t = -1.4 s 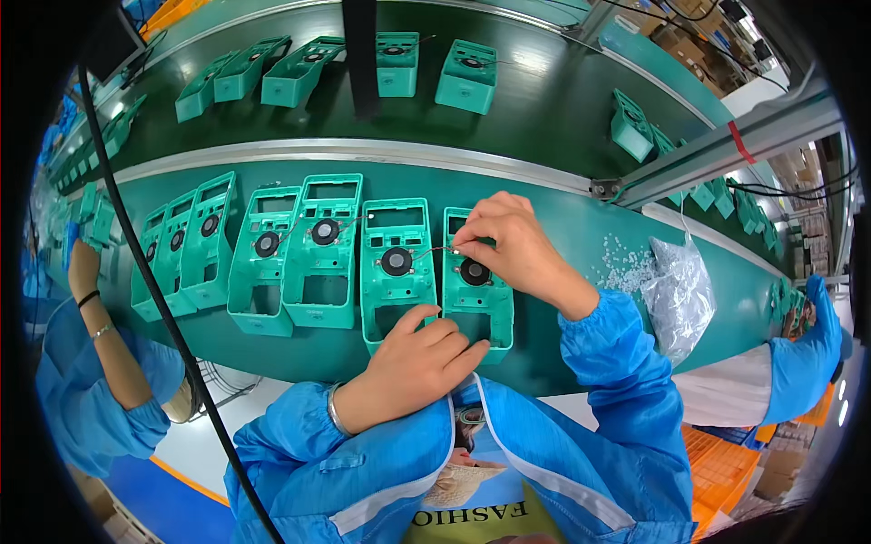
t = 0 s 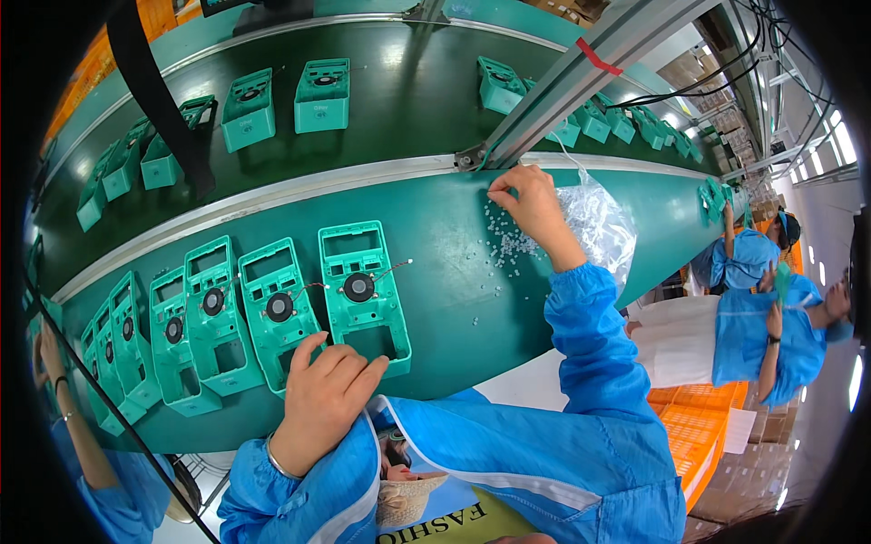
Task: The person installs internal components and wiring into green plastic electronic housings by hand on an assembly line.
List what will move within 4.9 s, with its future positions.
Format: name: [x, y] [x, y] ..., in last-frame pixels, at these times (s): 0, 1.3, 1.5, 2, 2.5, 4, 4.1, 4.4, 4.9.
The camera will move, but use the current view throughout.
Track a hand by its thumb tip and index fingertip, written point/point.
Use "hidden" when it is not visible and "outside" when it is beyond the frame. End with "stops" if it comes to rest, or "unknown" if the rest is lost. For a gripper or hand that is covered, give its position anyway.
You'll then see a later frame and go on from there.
left hand: [365, 380]/[380, 362] [353, 384]/[332, 351] [350, 383]/[334, 359] [353, 374]/[345, 359] [337, 378]/[327, 361] [368, 381]/[367, 355] [372, 382]/[370, 355] [396, 379]/[394, 345] [396, 373]/[397, 351]
right hand: [491, 195]/[493, 192] [283, 275]/[277, 268] [277, 286]/[272, 280] [287, 299]/[279, 289] [307, 276]/[276, 260] [510, 216]/[510, 214] [512, 216]/[512, 214] [510, 212]/[511, 208] [398, 259]/[397, 251]

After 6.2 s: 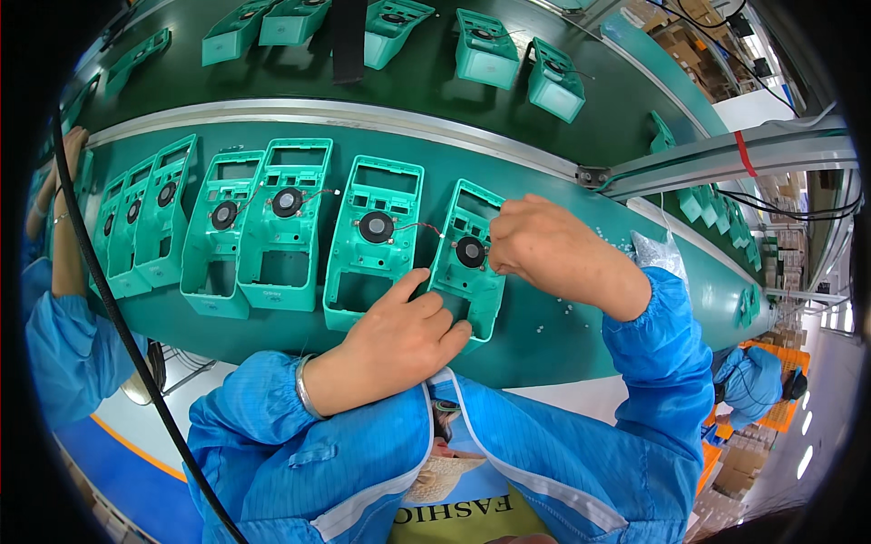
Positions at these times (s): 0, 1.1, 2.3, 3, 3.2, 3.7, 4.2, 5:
left hand: [445, 345]/[457, 330] [440, 341]/[450, 332] [435, 339]/[448, 320] [435, 339]/[448, 318] [439, 339]/[452, 318] [441, 335]/[452, 320] [441, 337]/[454, 320] [437, 339]/[434, 307]
right hand: [507, 269]/[509, 268] [505, 267]/[504, 264] [554, 264]/[559, 257] [559, 264]/[562, 260] [562, 266]/[564, 262] [560, 260]/[563, 254] [561, 261]/[563, 255] [444, 233]/[447, 225]

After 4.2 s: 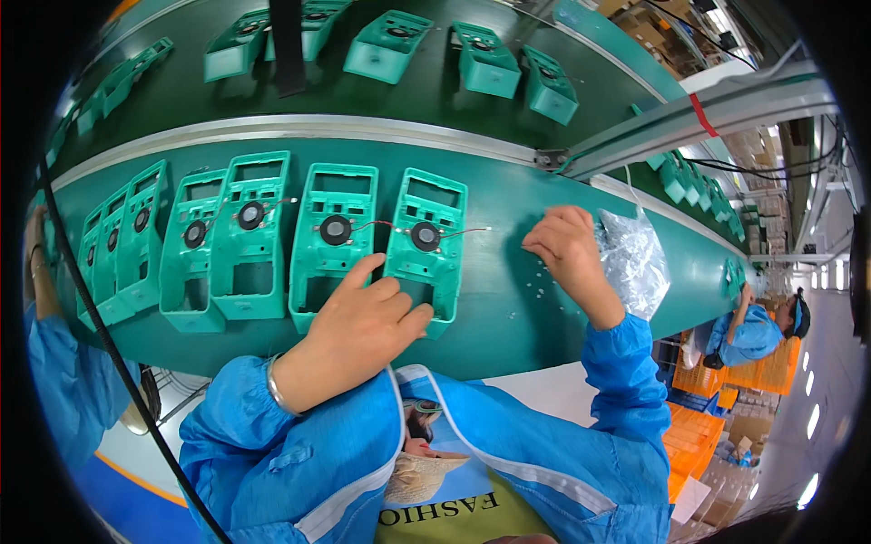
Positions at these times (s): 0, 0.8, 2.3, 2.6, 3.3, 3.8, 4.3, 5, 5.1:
green plastic housing with speaker: [333, 242] [335, 237] [334, 240] [344, 224] [419, 231] [412, 119] [193, 59] [248, 43] [252, 40]
green plastic housing with speaker: [426, 248] [438, 262] [438, 262] [438, 262] [603, 264] [686, 162] [719, 155] stops
left hand: [412, 334]/[422, 315] [406, 336]/[398, 303] [374, 333]/[363, 311] [369, 327]/[354, 302] [404, 323]/[393, 289] [426, 197]/[416, 161] [213, 98]/[199, 80] [226, 90]/[235, 60] [224, 125]/[236, 88]
right hand: [530, 247]/[531, 242] [401, 230]/[403, 222] [381, 245]/[381, 239] [396, 220]/[401, 204] [553, 335]/[563, 306] [636, 167]/[643, 152] [646, 190]/[651, 171] [547, 214]/[552, 213] [541, 216]/[547, 214]

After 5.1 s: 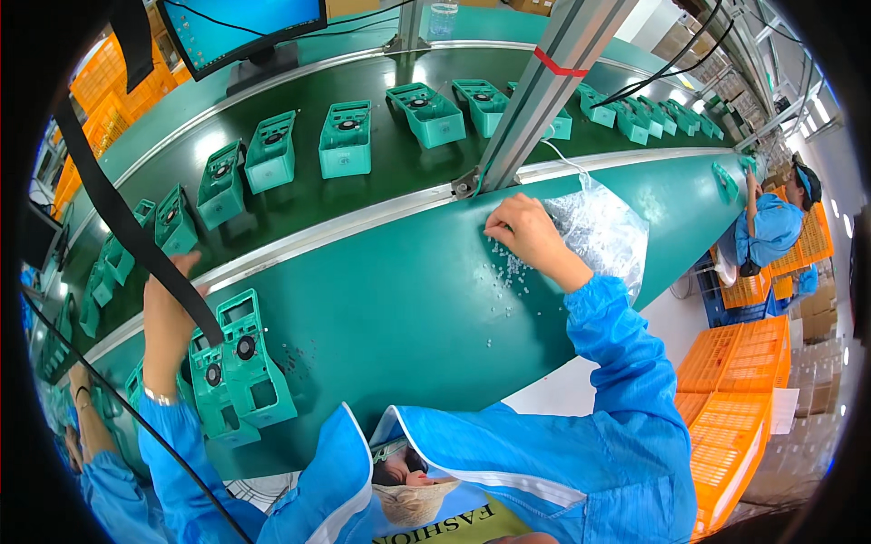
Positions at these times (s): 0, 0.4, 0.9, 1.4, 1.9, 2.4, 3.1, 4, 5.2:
green plastic housing with speaker: [252, 358] [252, 358] [250, 358] [265, 361] [338, 343] [346, 338] [335, 339] [356, 337] [303, 349]
left hand: [198, 286]/[192, 255] [268, 408]/[250, 377] [284, 416]/[265, 399] [312, 417]/[294, 402] [373, 424]/[364, 405] [379, 410]/[382, 396] [377, 411]/[373, 398] [385, 409]/[389, 398] [338, 428]/[330, 412]
right hand: [489, 233]/[494, 229] [500, 232]/[501, 226] [486, 251]/[489, 248] [486, 255]/[486, 249] [409, 289]/[406, 284] [330, 311]/[329, 306] [333, 331]/[330, 323] [301, 333]/[303, 332] [410, 264]/[407, 256]

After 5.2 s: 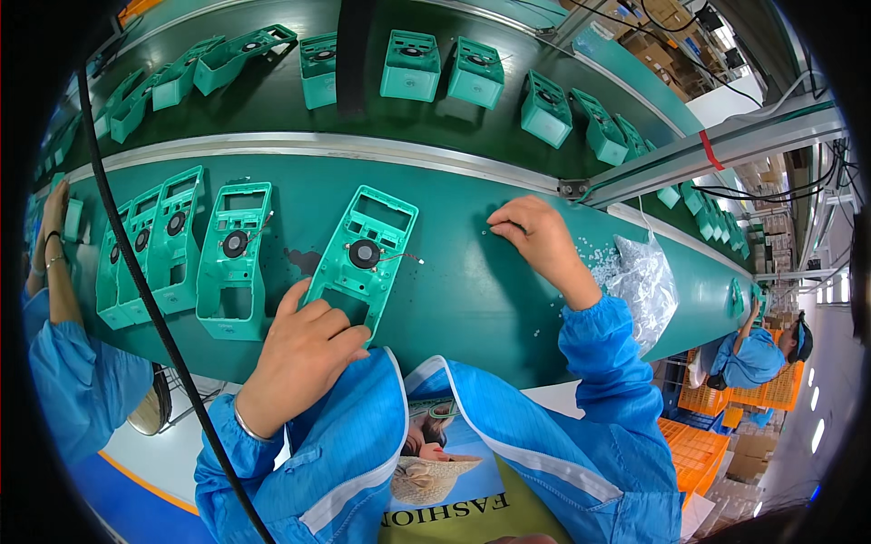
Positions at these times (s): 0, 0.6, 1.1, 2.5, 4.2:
green plastic housing with speaker: [361, 261] [371, 262] [368, 269] [375, 272] [366, 262]
left hand: [356, 361]/[359, 340] [349, 355]/[355, 337] [338, 333]/[329, 319] [335, 325]/[329, 317] [317, 320]/[312, 313]
right hand: [493, 231]/[494, 222] [466, 245]/[465, 236] [409, 298]/[400, 293] [416, 299]/[407, 291] [488, 245]/[489, 238]

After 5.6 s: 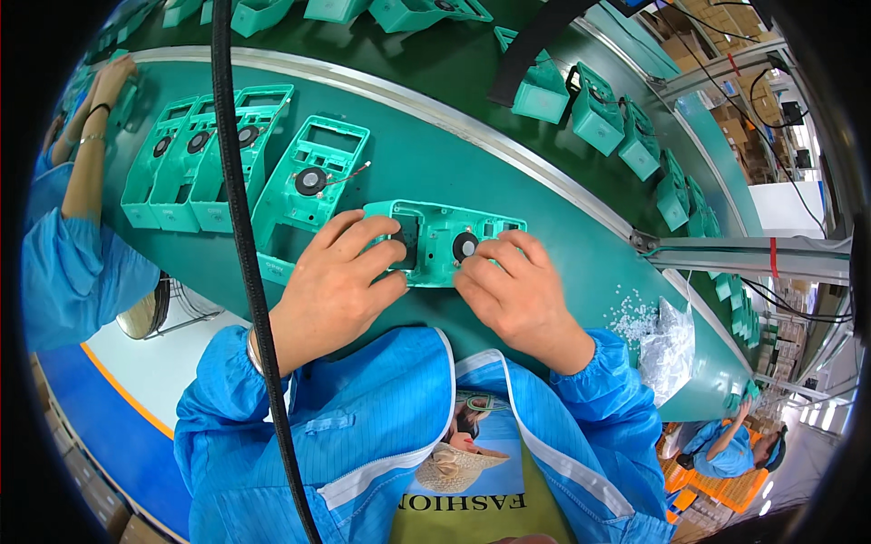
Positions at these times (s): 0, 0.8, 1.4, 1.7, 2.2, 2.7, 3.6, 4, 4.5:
green plastic housing with speaker: [445, 245] [453, 244] [479, 115] [517, 56] [545, 59] [583, 90] stops
green plastic housing with speaker: [533, 79] [533, 79] [533, 79] [555, 101] [506, 256] [447, 240] [437, 242] [440, 246] [446, 249]
green plastic housing with speaker: [596, 109] [596, 109] [609, 119] [613, 137] [575, 287] [516, 287] stops
left hand: [391, 295]/[388, 284] [388, 294]/[386, 285] [420, 161]/[406, 151] [502, 90]/[489, 77] [564, 118]/[547, 97] [444, 351]/[477, 315] [461, 360]/[487, 338] [467, 359]/[495, 343] [476, 360]/[496, 343]
right hand: [475, 293]/[465, 278] [470, 277]/[464, 270] [562, 135]/[570, 116] [561, 151]/[568, 137] [519, 338]/[527, 321] [560, 324]/[568, 312] [604, 288]/[608, 287] [612, 294]/[611, 292] [536, 256]/[538, 250]

